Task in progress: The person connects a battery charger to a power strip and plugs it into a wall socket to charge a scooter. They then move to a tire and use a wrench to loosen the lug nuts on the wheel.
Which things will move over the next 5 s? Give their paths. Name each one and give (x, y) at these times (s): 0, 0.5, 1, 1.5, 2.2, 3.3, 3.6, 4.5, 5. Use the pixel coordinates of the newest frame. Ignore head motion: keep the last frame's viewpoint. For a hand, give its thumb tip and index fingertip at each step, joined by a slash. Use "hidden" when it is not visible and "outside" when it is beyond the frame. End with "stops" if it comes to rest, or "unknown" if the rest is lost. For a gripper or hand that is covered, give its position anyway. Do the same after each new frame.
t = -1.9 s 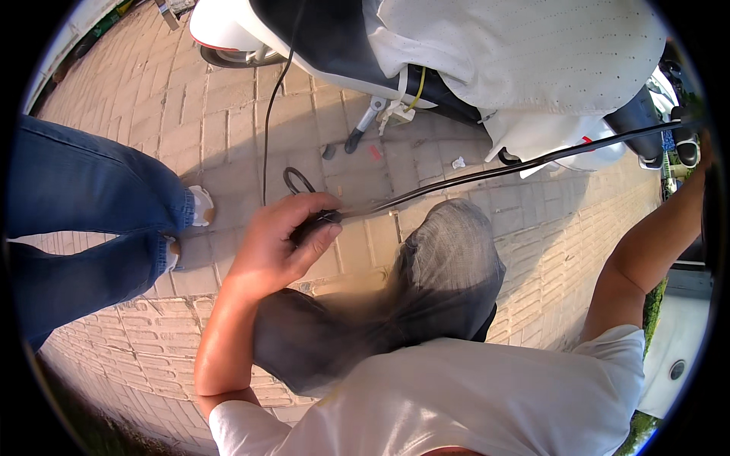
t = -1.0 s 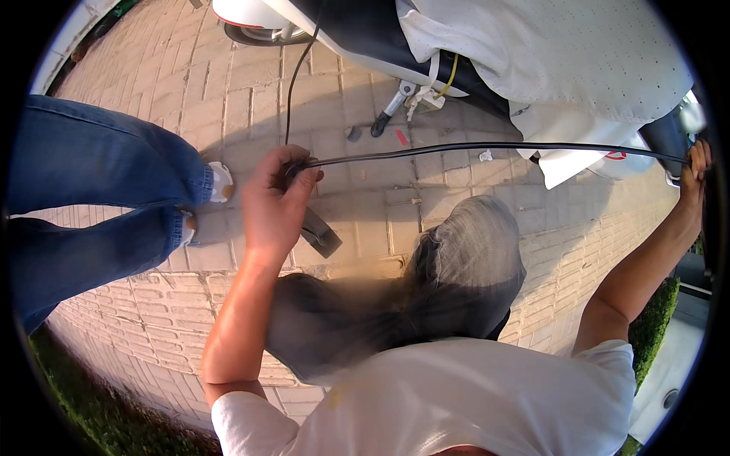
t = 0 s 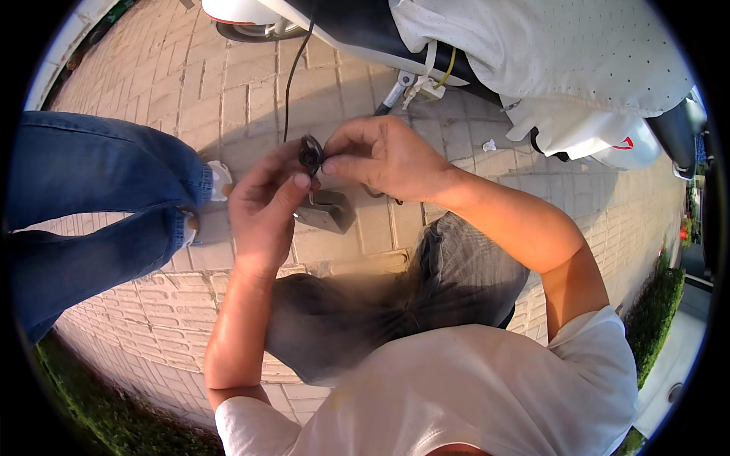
black battery charger with cords: (325, 211) (320, 210) (342, 200) (340, 201) (332, 199) (342, 195) (330, 192) (340, 193) (341, 192)
left hand: (307, 180)/(299, 145) (318, 180)/(299, 149) (307, 178)/(308, 166) (308, 172)/(304, 153) (291, 169)/(286, 154) (314, 169)/(311, 172) (303, 165)/(297, 159) (316, 167)/(313, 166) (314, 164)/(310, 154)
right hand: (330, 169)/(328, 162) (339, 164)/(336, 164) (333, 176)/(334, 173) (332, 162)/(329, 163) (335, 142)/(334, 151) (334, 159)/(345, 153) (334, 151)/(341, 148) stops

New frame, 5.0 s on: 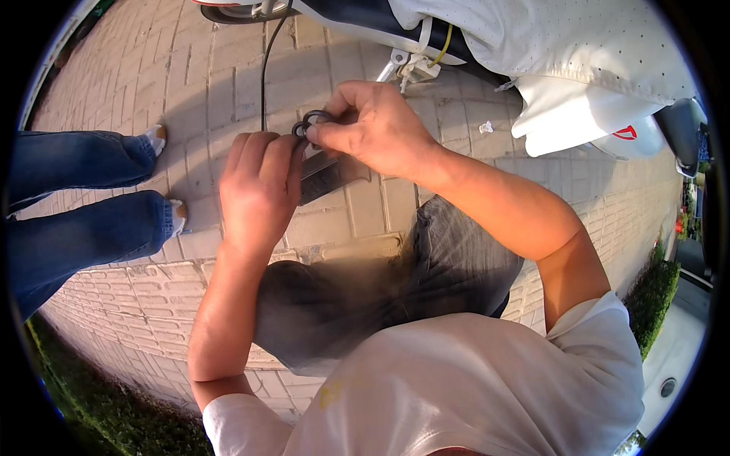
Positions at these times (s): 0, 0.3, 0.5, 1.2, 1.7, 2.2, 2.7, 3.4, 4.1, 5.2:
black battery charger with cords: (325, 178) (323, 176) (307, 176) (322, 189) (328, 172) (299, 264) hidden hidden hidden hidden
left hand: (296, 148)/(291, 138) (278, 140)/(288, 153) (258, 129)/(280, 119) (297, 134)/(297, 124) (164, 207)/(156, 190) (68, 64)/(91, 45) unknown
right hand: (317, 136)/(331, 132) (313, 136)/(325, 126) (313, 127)/(327, 128) (316, 131)/(318, 131) (367, 186)/(365, 175) (358, 248)/(333, 235) unknown

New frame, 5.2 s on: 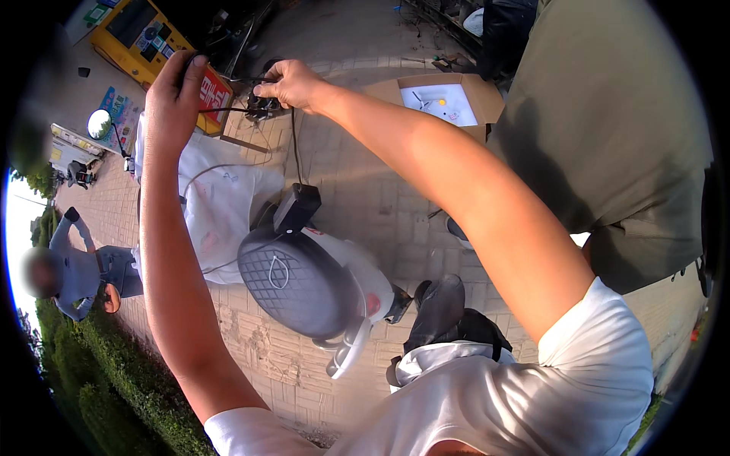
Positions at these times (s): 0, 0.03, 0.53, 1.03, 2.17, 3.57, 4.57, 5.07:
black battery charger with cords: (297, 209) (294, 205) (261, 130) (238, 132) (234, 108) (226, 54) (226, 91) (243, 96)
left hand: (201, 58)/(198, 56) (210, 60)/(206, 59) (245, 72)/(245, 76) (234, 207)/(237, 205) (252, 102)/(262, 107) (226, 91)/(225, 87) (239, 101)/(237, 98) (256, 101)/(255, 97)
right hand: (255, 92)/(264, 86) (256, 92)/(266, 83) (269, 11)/(281, 13) (269, 50)/(272, 53) (243, 19)/(246, 20) (237, 23)/(237, 24) (246, 32)/(247, 32) (264, 39)/(266, 40)

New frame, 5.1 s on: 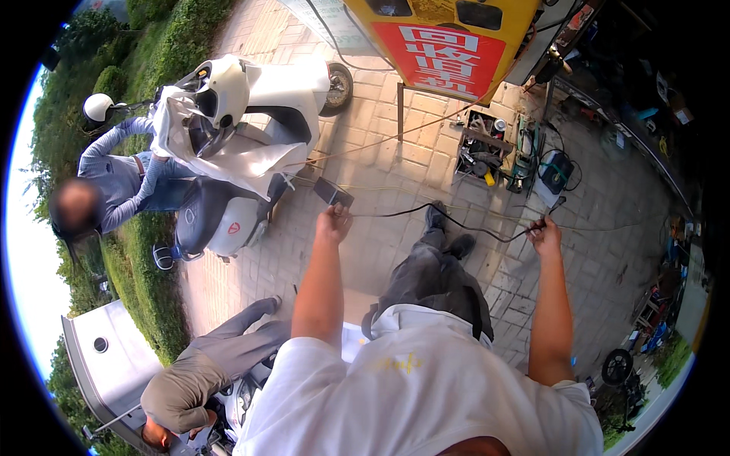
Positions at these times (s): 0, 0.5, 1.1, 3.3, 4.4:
black battery charger with cords: (333, 193) (298, 219) (264, 226) (272, 228) (424, 135)
orange cable with red connector: (390, 137) (390, 137) (367, 141) (532, 157) (549, 105)
left hand: (331, 208)/(338, 205) (293, 247)/(301, 244) (275, 271)/(282, 269) (283, 239)/(287, 240) (442, 146)/(451, 147)
right hand: (545, 215)/(540, 219) (380, 195)/(387, 193) (253, 132)/(258, 131) unknown

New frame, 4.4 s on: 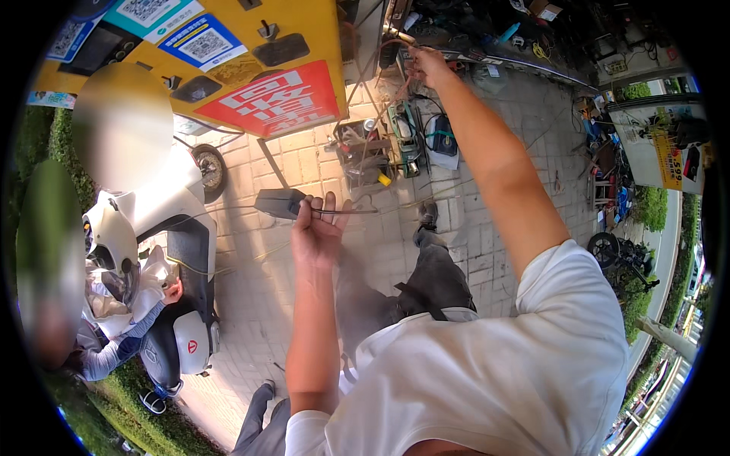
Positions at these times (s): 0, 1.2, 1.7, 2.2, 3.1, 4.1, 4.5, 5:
black battery charger with cords: (283, 204) (287, 169) (318, 120) (327, 104) (345, 80) (268, 182) (263, 162) (267, 166)
orange cable with red connector: (401, 85) (368, 157) stops
left hand: (304, 203)/(313, 200) (309, 190)/(330, 196) (298, 154)/(272, 183) (270, 197)/(271, 189) (260, 178)/(261, 174) (262, 186)/(263, 183) (289, 156)/(284, 156) (293, 158)/(285, 159)
right hand: (406, 51)/(405, 54) (622, 13)/(609, 6) (608, 19)/(599, 24) outside outside outside (361, 106)/(352, 104) (274, 152)/(266, 144)

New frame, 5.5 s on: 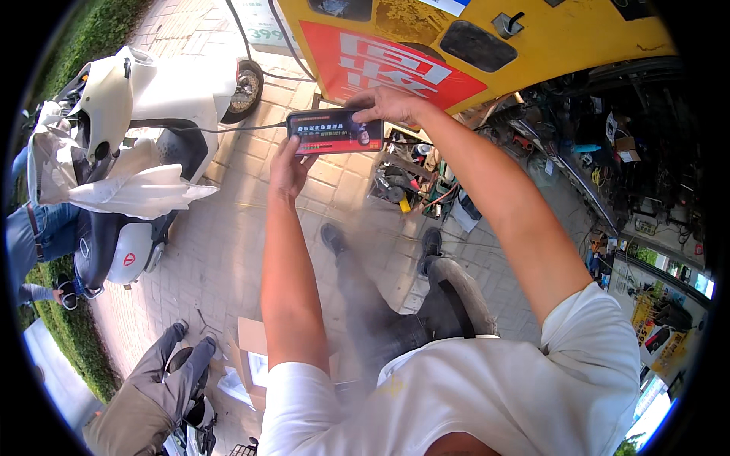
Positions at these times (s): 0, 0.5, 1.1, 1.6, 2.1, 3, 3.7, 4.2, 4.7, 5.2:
right hand: (355, 123)/(348, 106) (470, 142)/(461, 149) (506, 125)/(504, 128) (509, 126)/(504, 128) (507, 122)/(504, 123) (495, 132)/(492, 133) (493, 125)/(489, 126) (476, 137)/(474, 140) (459, 131)/(452, 132) (468, 132)/(461, 136)

